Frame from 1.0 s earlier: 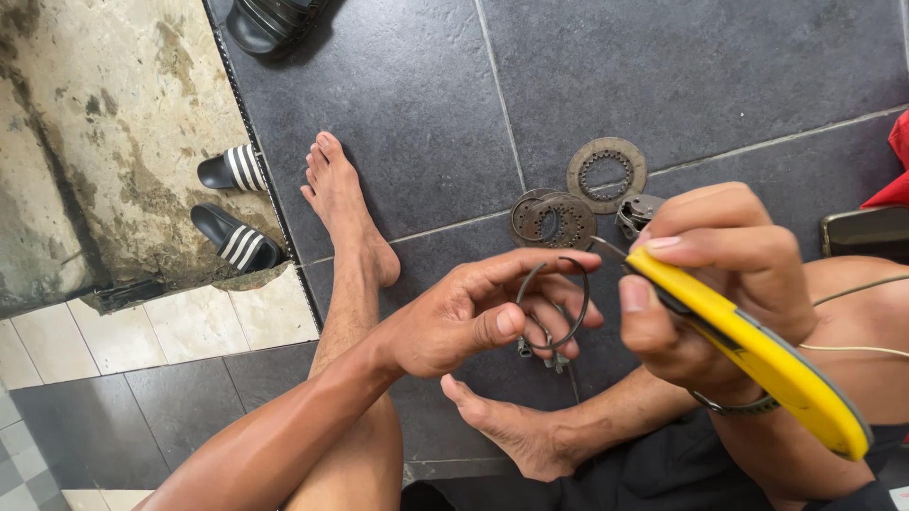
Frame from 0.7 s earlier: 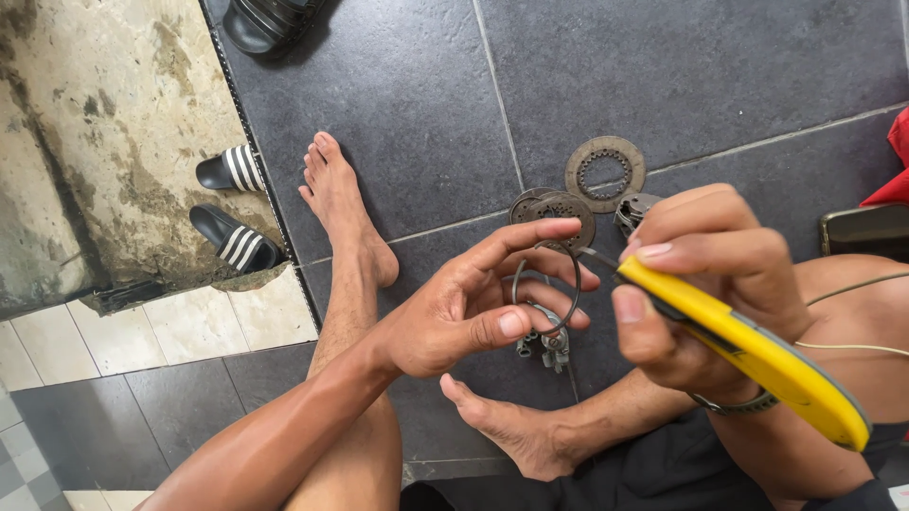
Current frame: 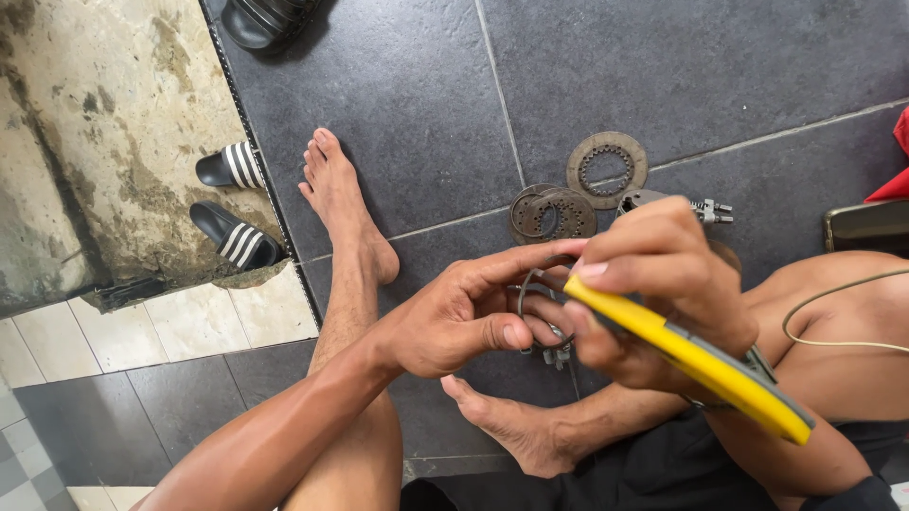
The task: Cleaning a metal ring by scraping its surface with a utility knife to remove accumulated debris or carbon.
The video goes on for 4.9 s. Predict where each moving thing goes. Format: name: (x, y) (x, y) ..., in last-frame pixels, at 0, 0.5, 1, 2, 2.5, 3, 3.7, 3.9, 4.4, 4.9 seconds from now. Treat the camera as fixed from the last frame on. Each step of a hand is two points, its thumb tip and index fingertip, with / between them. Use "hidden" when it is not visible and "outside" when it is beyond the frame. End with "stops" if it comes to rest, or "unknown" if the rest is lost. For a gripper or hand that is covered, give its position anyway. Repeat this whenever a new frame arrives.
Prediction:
yellow utility knife: (687, 352) (685, 375) (689, 345) (690, 344) (672, 380) (691, 358) (682, 384) (685, 352) (664, 383) (687, 359)
right hand: (573, 302)/(598, 278) (571, 326)/(592, 307) (575, 296)/(601, 271) (577, 296)/(599, 273) (556, 331)/(579, 313) (575, 304)/(603, 289) (566, 326)/(593, 311) (572, 295)/(603, 280) (551, 329)/(576, 317) (573, 304)/(600, 289)

